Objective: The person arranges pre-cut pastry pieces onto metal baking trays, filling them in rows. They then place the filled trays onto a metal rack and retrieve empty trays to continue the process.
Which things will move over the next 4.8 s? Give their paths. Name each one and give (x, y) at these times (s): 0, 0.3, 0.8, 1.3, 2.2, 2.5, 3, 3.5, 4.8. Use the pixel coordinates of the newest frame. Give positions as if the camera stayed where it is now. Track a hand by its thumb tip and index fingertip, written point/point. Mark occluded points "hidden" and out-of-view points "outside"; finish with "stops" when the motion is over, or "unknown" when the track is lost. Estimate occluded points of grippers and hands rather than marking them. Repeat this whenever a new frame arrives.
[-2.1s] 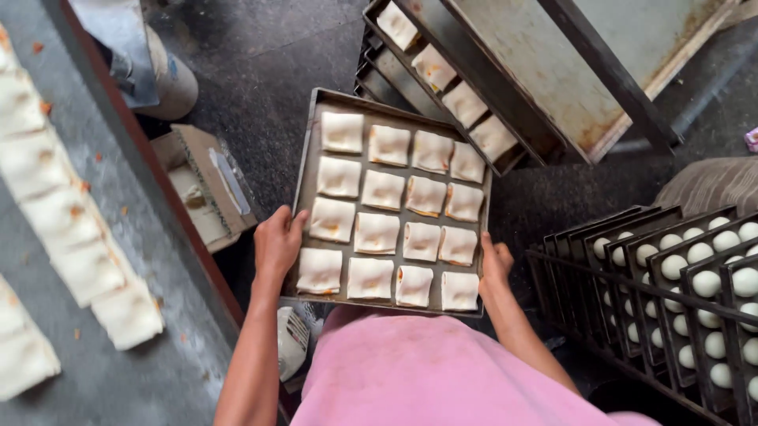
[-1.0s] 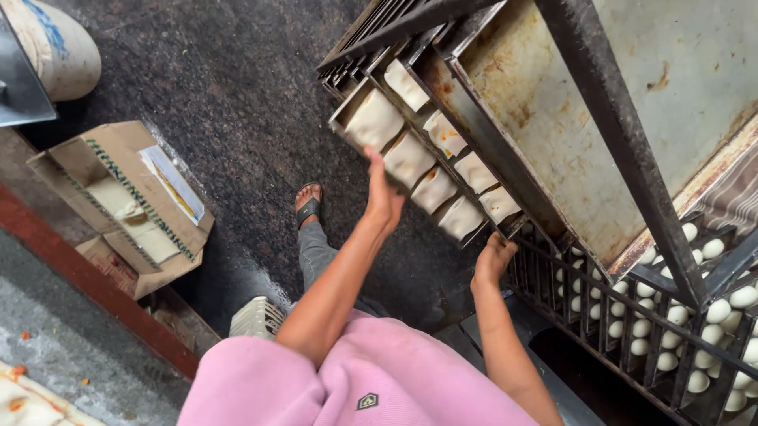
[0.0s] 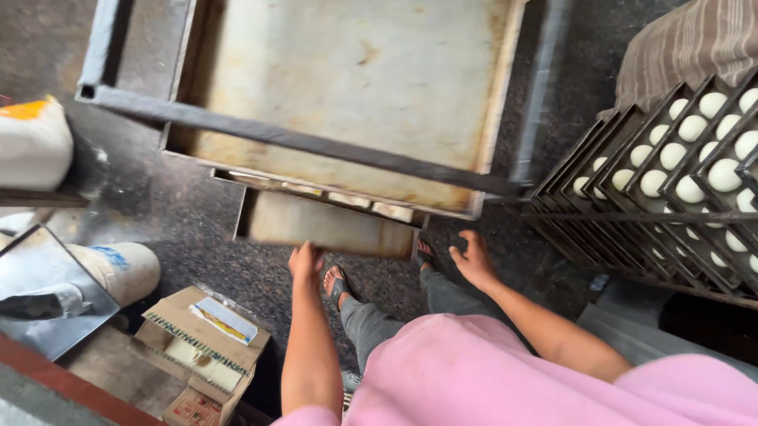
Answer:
rust-stained metal baking tray: (329, 220) (324, 260) outside outside outside outside outside outside outside
left hand: (311, 236)/(311, 237) (305, 315)/(300, 322) outside outside outside outside outside outside outside
right hand: (451, 249)/(461, 233) (476, 231)/(482, 218) (487, 277)/(487, 264) (373, 340)/(365, 330) outside outside outside outside outside

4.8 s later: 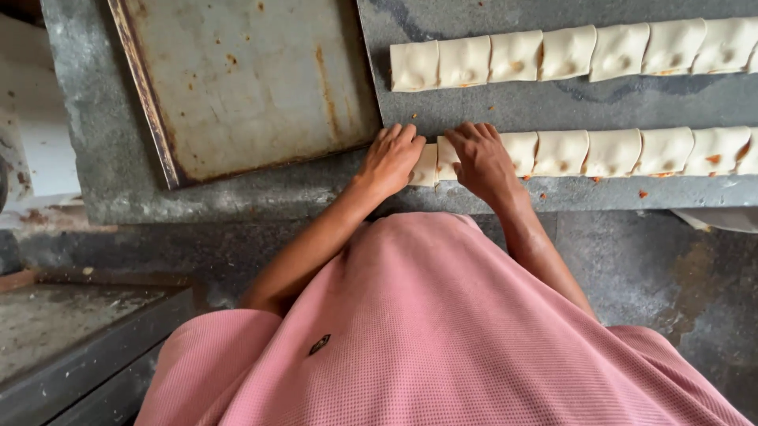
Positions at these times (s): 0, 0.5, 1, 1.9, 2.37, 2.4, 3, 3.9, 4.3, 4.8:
square folded pastry: (420, 164) (406, 178) (206, 164) (208, 163) (183, 161) stops
square folded pastry: (454, 159) (445, 168) (423, 153) (240, 159) (231, 149) stops
square folded pastry: (415, 66) (415, 66) (415, 66) (415, 66) (415, 66) (415, 66) (414, 81) (305, 138) (287, 136) (287, 136)
square folded pastry: (463, 62) (463, 62) (463, 62) (463, 62) (452, 70) (451, 71) (438, 81) (330, 129) (337, 122) (337, 122)
left hand: (406, 168)/(413, 152) (406, 184)/(401, 162) (204, 174)/(203, 153) (200, 163)/(201, 147) (272, 127)/(264, 98) (290, 120)/(284, 92) (409, 87)/(418, 53) (297, 144)/(304, 115) (317, 97)/(317, 54) outside
right hand: (456, 168)/(446, 133) (453, 175)/(449, 154) (420, 163)/(423, 133) (243, 163)/(224, 145) (355, 85)/(350, 51) (377, 71)/(375, 38) (453, 76)/(442, 57) (343, 137)/(318, 111) (377, 70)/(363, 26) outside

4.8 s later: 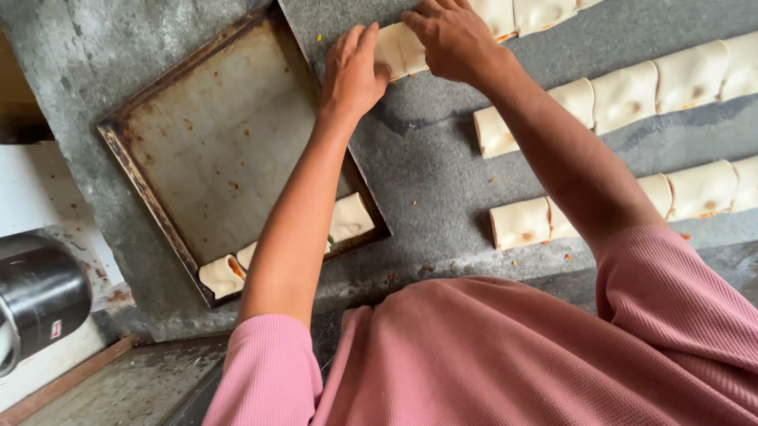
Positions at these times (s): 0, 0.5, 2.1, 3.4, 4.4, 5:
square folded pastry: (386, 53) (383, 75) (277, 189) stops
square folded pastry: (417, 45) (414, 60) (320, 173) stops
square folded pastry: outside outside outside (202, 232) (209, 231) (194, 233)
square folded pastry: hidden hidden outside (248, 232) (232, 222) (232, 222)
left hand: (382, 70)/(373, 25) (381, 85)/(365, 60) (327, 8)/outside (207, 246)/(200, 220) (211, 242)/(200, 216) (396, 260)/(397, 220)
right hand: (429, 44)/(405, 14) (431, 65)/(420, 46) outside (266, 237)/(237, 215) (361, 236)/(362, 207) (596, 237)/(612, 222)

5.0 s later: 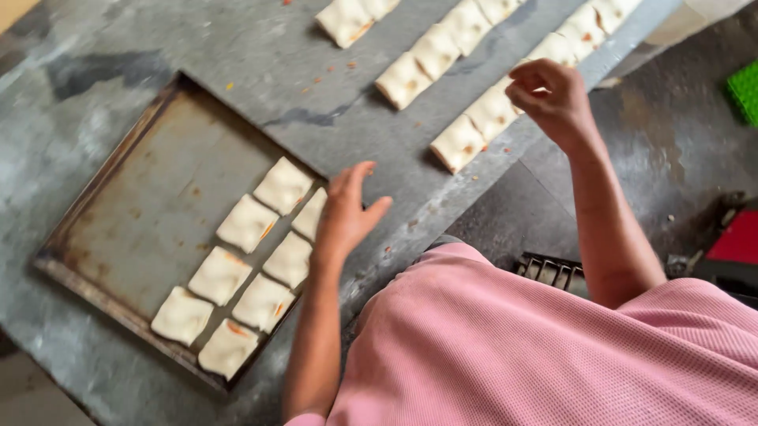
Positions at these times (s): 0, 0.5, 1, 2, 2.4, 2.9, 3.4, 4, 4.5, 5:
square folded pastry: (457, 144) (465, 136) (467, 154) (224, 185) (215, 196) (207, 196) stops
square folded pastry: (491, 114) (481, 124) (481, 128) (244, 174) (238, 158) stops
square folded pastry: (403, 80) (403, 80) (403, 80) (403, 80) (403, 80) (403, 80) (405, 83) (282, 134) (158, 276) (160, 270)
square folded pastry: (435, 52) (435, 52) (435, 52) (435, 52) (435, 52) (435, 52) (422, 73) (386, 92) (185, 221) (184, 251)
left hand: (383, 201)/(366, 166) (462, 153)/(448, 122) (463, 167)/(454, 147) (224, 202)/(209, 177) (219, 208)/(204, 181) (279, 144)/(262, 119) (405, 93)/(386, 68) (291, 143)/(262, 124) (165, 286)/(145, 254) (155, 285)/(144, 254)
right hand: (507, 91)/(509, 77) (489, 116)/(460, 105) (491, 130)/(470, 114) (247, 175)/(224, 168) (257, 162)/(232, 142) (436, 47)/(434, 37) (426, 65)/(406, 57) (380, 101)/(378, 74) (192, 227)/(168, 212) (186, 256)/(164, 248)

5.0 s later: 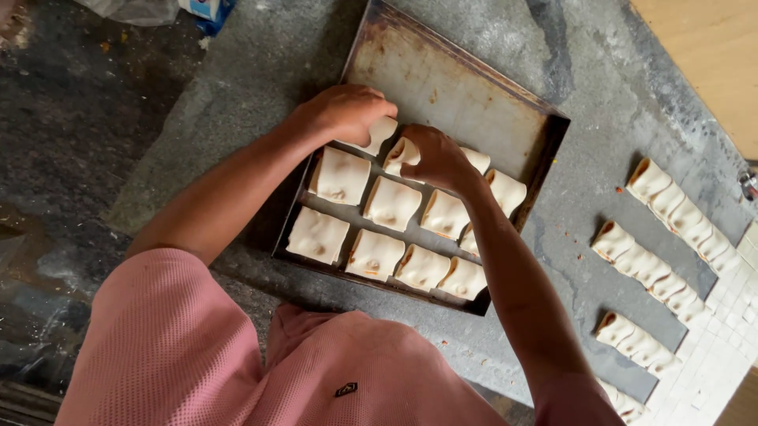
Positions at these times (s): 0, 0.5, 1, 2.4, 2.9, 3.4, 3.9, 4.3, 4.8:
square folded pastry: (373, 134) (373, 130) (366, 116) stops
square folded pastry: (612, 241) (612, 241) (612, 241) (623, 250) (513, 239) (506, 128) (497, 120) (494, 110) (494, 110)
square folded pastry: (636, 260) (636, 260) (636, 260) (629, 258) (553, 318) (546, 156) (531, 142) stops
left hand: (360, 135)/(390, 115) (362, 135)/(385, 103) (343, 200)/(337, 152) (608, 248)/(632, 233) (514, 245)/(512, 212) (487, 126)/(496, 114) (486, 119)/(509, 91) (583, 173)/(607, 149) (641, 207)/(659, 185)
right hand: (405, 168)/(400, 136) (434, 195)/(451, 169) (566, 320)/(573, 312) (640, 258)/(638, 253) (555, 322)/(558, 306) (549, 172)/(551, 146) (534, 175)/(549, 128) (623, 275)/(651, 244) (677, 253)/(694, 234)

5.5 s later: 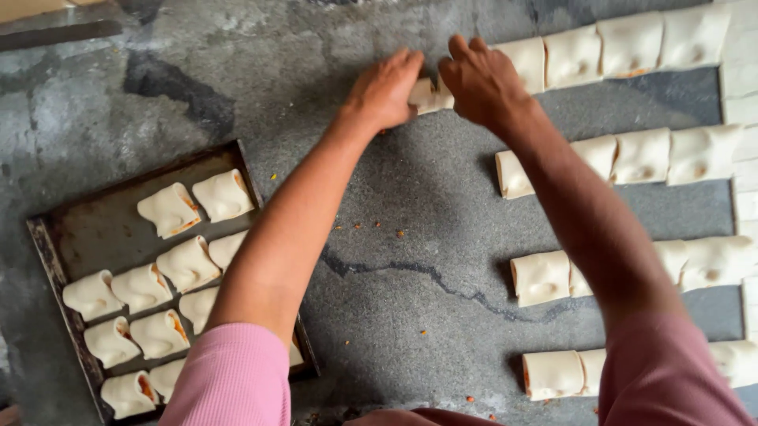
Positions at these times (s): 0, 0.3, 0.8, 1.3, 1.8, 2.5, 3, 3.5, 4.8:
rust-stained metal baking tray: (172, 284) (172, 284) (172, 284) (172, 284) (172, 284) (209, 274) (217, 361) outside outside
square folded pastry: (129, 394) (129, 394) (129, 394) (129, 394) (129, 394) (135, 391) outside outside (391, 413)
square folded pastry: (168, 379) (168, 379) (168, 379) (168, 379) (168, 379) (191, 374) outside outside outside
square folded pastry: (223, 371) (223, 371) (223, 371) (223, 371) (223, 371) (231, 363) outside outside outside
square folded pastry: (274, 352) (274, 352) (274, 352) (274, 352) (274, 352) (281, 345) outside outside outside
square folded pastry: (210, 312) (210, 312) (210, 312) (210, 312) (210, 312) (227, 294) (244, 397) outside outside
square folded pastry: (263, 303) (263, 303) (263, 303) (263, 303) (263, 303) (274, 289) (299, 410) outside outside
square folded pastry: (111, 342) (111, 342) (111, 342) (111, 342) (111, 342) (141, 321) (122, 386) outside (425, 418)
square folded pastry: (159, 334) (159, 334) (159, 334) (159, 334) (159, 334) (177, 321) (177, 405) outside outside
square folded pastry: (188, 263) (188, 263) (188, 263) (188, 263) (188, 263) (214, 246) (245, 342) outside outside
square folded pastry: (227, 248) (227, 248) (227, 248) (227, 248) (242, 245) (261, 240) (302, 356) outside outside
square folded pastry: (92, 295) (92, 295) (92, 295) (92, 295) (92, 295) (125, 272) (119, 349) outside outside
square folded pastry: (141, 288) (141, 288) (141, 288) (141, 288) (141, 288) (177, 263) (186, 344) outside outside
square folded pastry: (168, 209) (168, 209) (168, 209) (168, 209) (168, 209) (196, 190) (244, 296) outside outside
square folded pastry: (223, 195) (223, 195) (223, 195) (223, 195) (223, 195) (248, 177) (310, 296) outside outside
square folded pastry: (425, 95) (359, 189) (68, 336) (109, 230) (100, 236) (78, 237) (98, 342) outside outside
square folded pastry: (448, 90) (450, 219) (253, 355) (107, 250) (91, 238) (113, 231) (157, 354) outside outside
left hand: (408, 112)/(418, 57) (350, 212)/(341, 179) (80, 357)/(54, 323) (100, 245)/(95, 230) (83, 232)/(72, 216) (107, 333)/(99, 338) (85, 365)/(95, 367) outside outside
right hand: (465, 80)/(456, 76) (435, 230)/(453, 205) (259, 355)/(261, 337) (130, 251)/(117, 229) (118, 240)/(89, 208) (307, 293)/(337, 295) outside outside outside

